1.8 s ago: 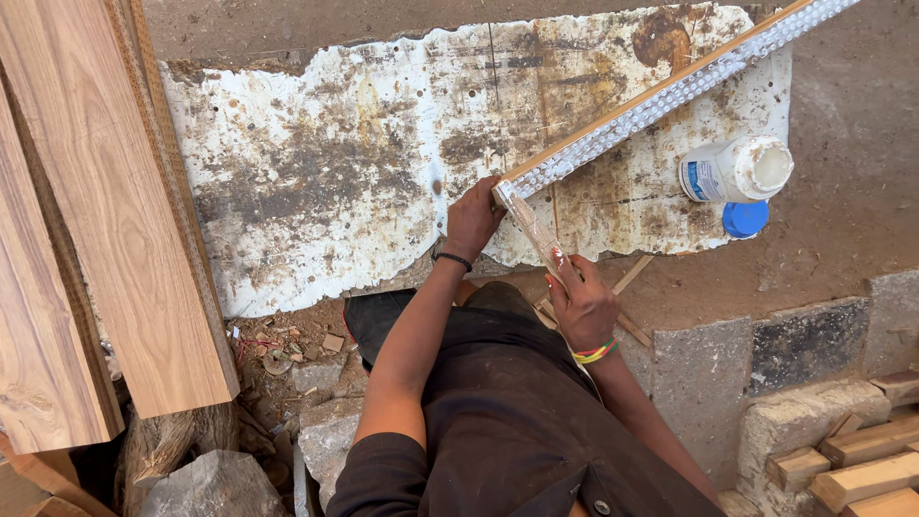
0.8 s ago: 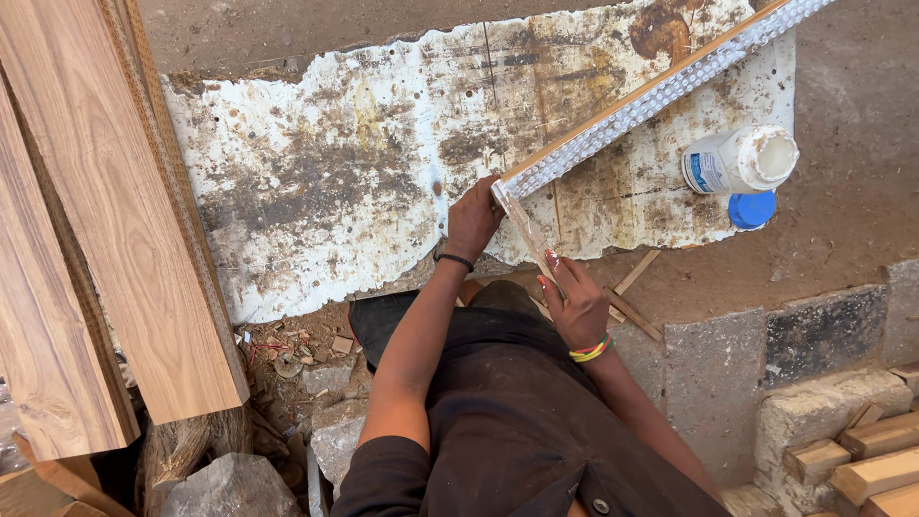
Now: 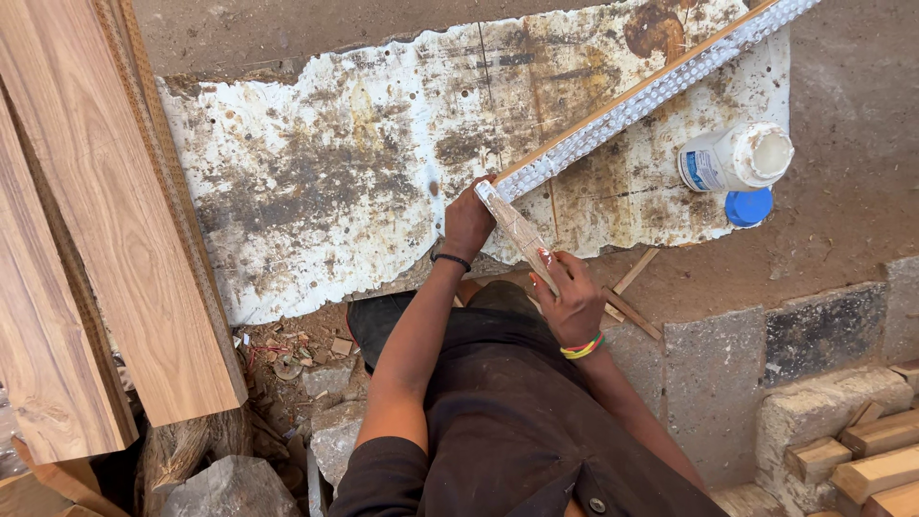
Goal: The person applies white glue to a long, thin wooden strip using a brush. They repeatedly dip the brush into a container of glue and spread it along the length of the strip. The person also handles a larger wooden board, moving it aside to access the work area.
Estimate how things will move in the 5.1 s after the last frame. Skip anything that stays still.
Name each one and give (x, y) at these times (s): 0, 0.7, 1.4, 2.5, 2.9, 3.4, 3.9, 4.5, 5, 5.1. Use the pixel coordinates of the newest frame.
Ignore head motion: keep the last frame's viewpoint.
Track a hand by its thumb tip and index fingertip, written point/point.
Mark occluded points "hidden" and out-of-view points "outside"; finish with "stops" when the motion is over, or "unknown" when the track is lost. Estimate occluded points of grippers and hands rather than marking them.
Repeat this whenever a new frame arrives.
wooden board bundle with white glue-coated edge: (649, 96) (641, 101) (634, 107) (649, 115) (642, 118) (621, 122) (617, 116) (618, 112) (558, 140) (551, 143)
flat wooden glue applicator stick: (518, 234) (567, 206) (642, 157) (664, 185) (502, 273) (650, 164) (491, 226) (645, 221) (610, 155) (590, 151)
left hand: (495, 199)/(491, 177) (501, 203)/(490, 178) (500, 203)/(488, 177) (498, 213)/(486, 186) (495, 213)/(485, 184) (496, 209)/(480, 188) (492, 208)/(482, 184) (451, 216)/(435, 198) (352, 273)/(337, 255) (350, 272)/(335, 254)
right hand: (535, 277)/(543, 250) (576, 247)/(587, 224) (641, 205)/(660, 180) (656, 231)/(679, 212) (525, 301)/(535, 279) (631, 210)/(635, 194) (499, 237)/(505, 227) (635, 252)/(633, 236) (601, 204)/(616, 180) (583, 196)/(599, 173)

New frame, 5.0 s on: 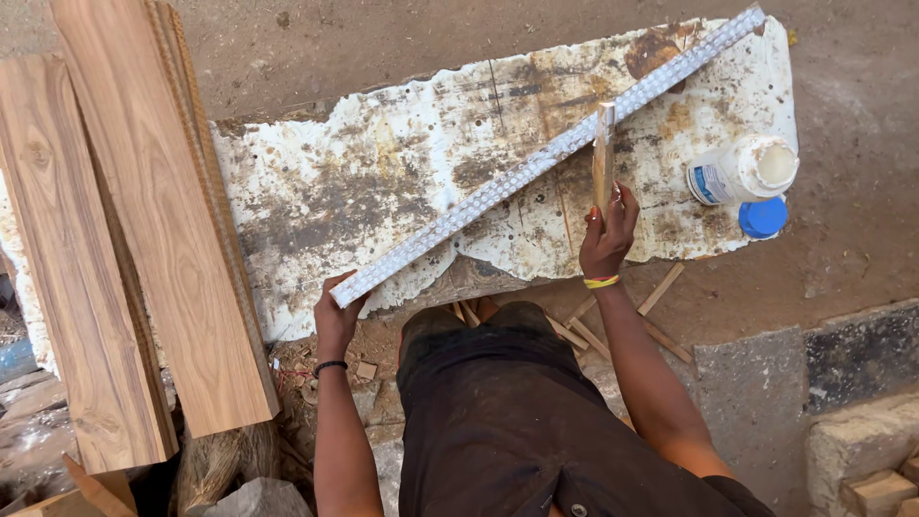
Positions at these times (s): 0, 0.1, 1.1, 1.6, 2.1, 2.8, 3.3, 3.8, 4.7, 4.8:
wooden board bundle with white glue-coated edge: (554, 152) (547, 156) (498, 142) (498, 146) (500, 153) (500, 154) (509, 167) (467, 160) (555, 170) (561, 169)
flat wooden glue applicator stick: (603, 161) (583, 159) (519, 193) (512, 191) (557, 105) (544, 178) (493, 220) (502, 279) (584, 240) (590, 236)
left hand: (366, 292)/(351, 276) (364, 291)/(349, 275) (333, 275)/(316, 255) (334, 274)/(317, 253) (326, 275)/(310, 254) (327, 263)/(317, 243) (333, 256)/(324, 237) (331, 248)/(321, 228) (374, 251)/(365, 222) (374, 248)/(364, 217)
right hand: (599, 208)/(611, 184) (581, 202)/(593, 178) (527, 233)/(531, 205) (536, 238)/(518, 201) (572, 154)/(568, 118) (580, 216)/(575, 191) (504, 264)/(517, 234) (495, 306)/(514, 290) (560, 272)/(555, 273) (562, 270)/(557, 270)

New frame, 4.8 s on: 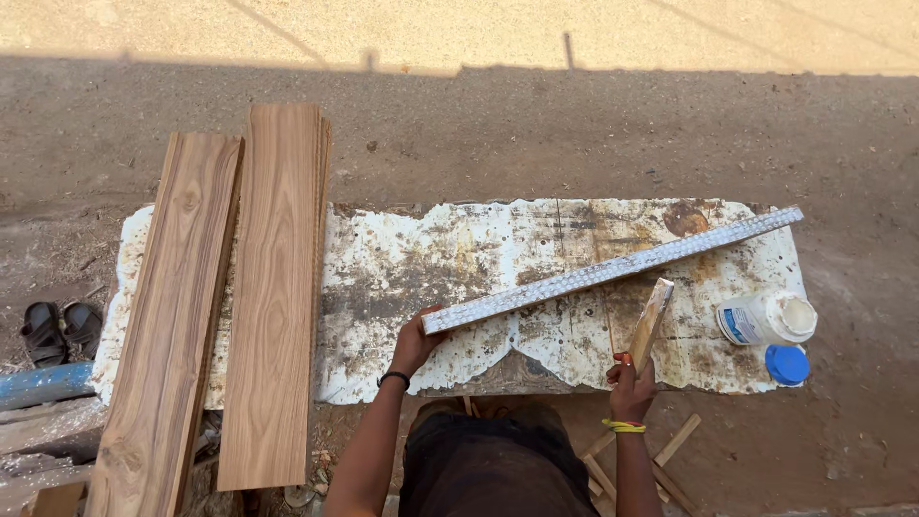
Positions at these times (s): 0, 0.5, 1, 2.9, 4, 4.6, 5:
wooden board bundle with white glue-coated edge: (617, 270) (675, 238) (719, 207) (650, 188) (599, 213) (585, 270) (572, 340)
flat wooden glue applicator stick: (649, 326) (678, 356) (894, 240) hidden (706, 340) (701, 278) (699, 255)
left hand: (447, 334)/(439, 306) (468, 303)/(461, 293) (484, 288)/(478, 271) (483, 253)/(451, 225) (483, 248)/(468, 220) (473, 262)/(454, 232) (353, 382)/(341, 375)
right hand: (627, 356)/(620, 357) (666, 380)/(656, 380) (859, 272)/(851, 269) (897, 224)/(898, 211) (693, 368)/(692, 366) (682, 314)/(686, 303) (659, 289)/(671, 276)

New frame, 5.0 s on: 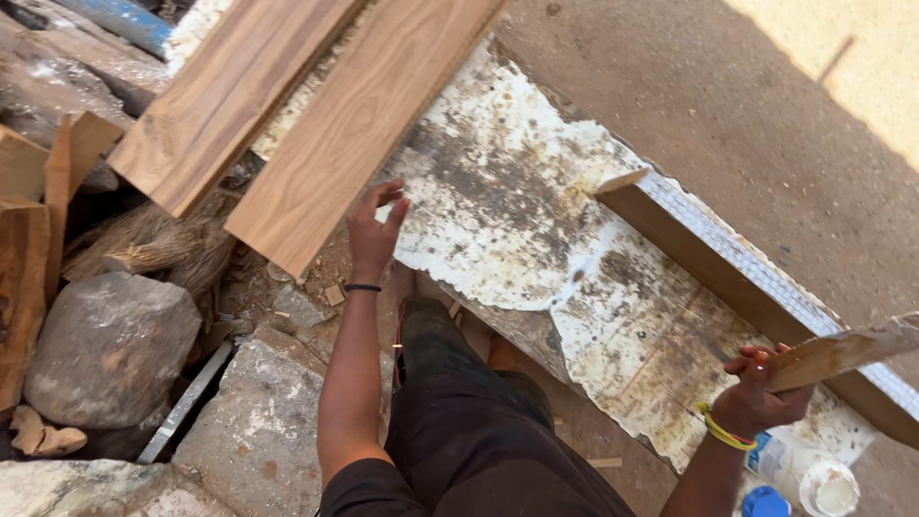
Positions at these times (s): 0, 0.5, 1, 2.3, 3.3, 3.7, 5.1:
wood-grain board bundle with a knot: (237, 86) (237, 86) (323, 74) (289, 91) (290, 48) (273, 77) (647, 316)
flat wooden glue applicator stick: (840, 355) (680, 233) (582, 192) (494, 120) (586, 236) (669, 275) (762, 498)
left hand: (409, 197)/(399, 183) (181, 226)/(156, 243) (299, 245)/(254, 199) (260, 268)/(246, 248) (289, 123)/(259, 125) (254, 154)/(219, 129) (564, 298)/(574, 265)
right hand: (765, 352)/(779, 351) (635, 259)/(639, 251) (563, 225)/(565, 219) (483, 159)/(483, 152) (557, 262)/(559, 256) (627, 293)/(628, 289) outside

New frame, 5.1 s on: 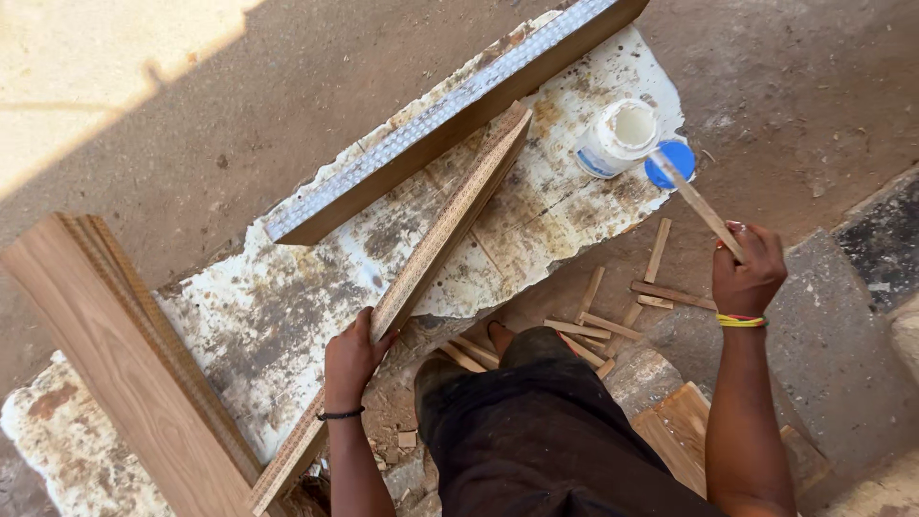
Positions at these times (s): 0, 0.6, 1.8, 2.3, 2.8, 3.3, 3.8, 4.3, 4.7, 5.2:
wood-grain board bundle with a knot: (402, 299) (412, 291) (415, 286) (414, 282) (414, 282) (415, 281) (410, 289) (405, 306) stops
flat wooden glue applicator stick: (698, 204) (646, 154) (628, 177) (631, 199) (609, 220) (589, 237) (599, 213) (561, 190) (532, 202) (522, 220)
left hand: (396, 331)/(369, 310) (411, 317)/(386, 297) (411, 316)/(386, 297) (409, 312)/(384, 294) (409, 311)/(382, 294) (411, 312)/(385, 296) (405, 324)/(379, 305) (400, 340)/(374, 321) stops
right hand: (727, 242)/(733, 229) (682, 177)/(684, 165) (645, 177)/(651, 170) (658, 223)/(663, 210) (633, 254)/(638, 240) (607, 261)/(598, 254) (602, 246)/(607, 237) (573, 223)/(576, 199) (544, 240)/(545, 214) (537, 261)/(532, 233)

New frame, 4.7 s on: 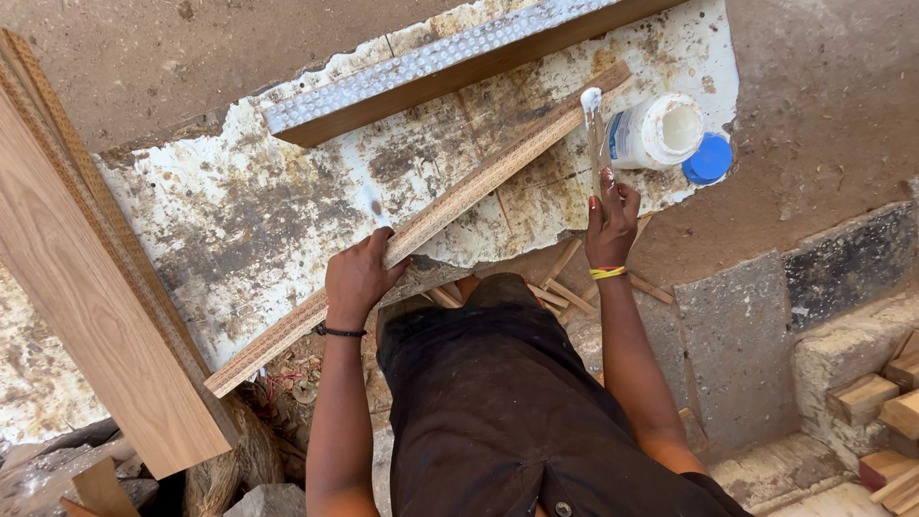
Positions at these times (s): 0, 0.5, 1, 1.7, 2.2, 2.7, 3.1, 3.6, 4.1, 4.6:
flat wooden glue applicator stick: (597, 151) (583, 170) (550, 195) (562, 197) (542, 200) (526, 218) (545, 215) (524, 221) (602, 164) (597, 132)
right hand: (594, 198)/(608, 171) (581, 220)/(589, 189) (551, 249)/(556, 215) (588, 225)/(567, 212) (557, 237)/(553, 234) (549, 251)/(549, 246) (574, 237)/(558, 239) (550, 236)/(542, 249) (604, 218)/(608, 211) (621, 176)/(622, 145)

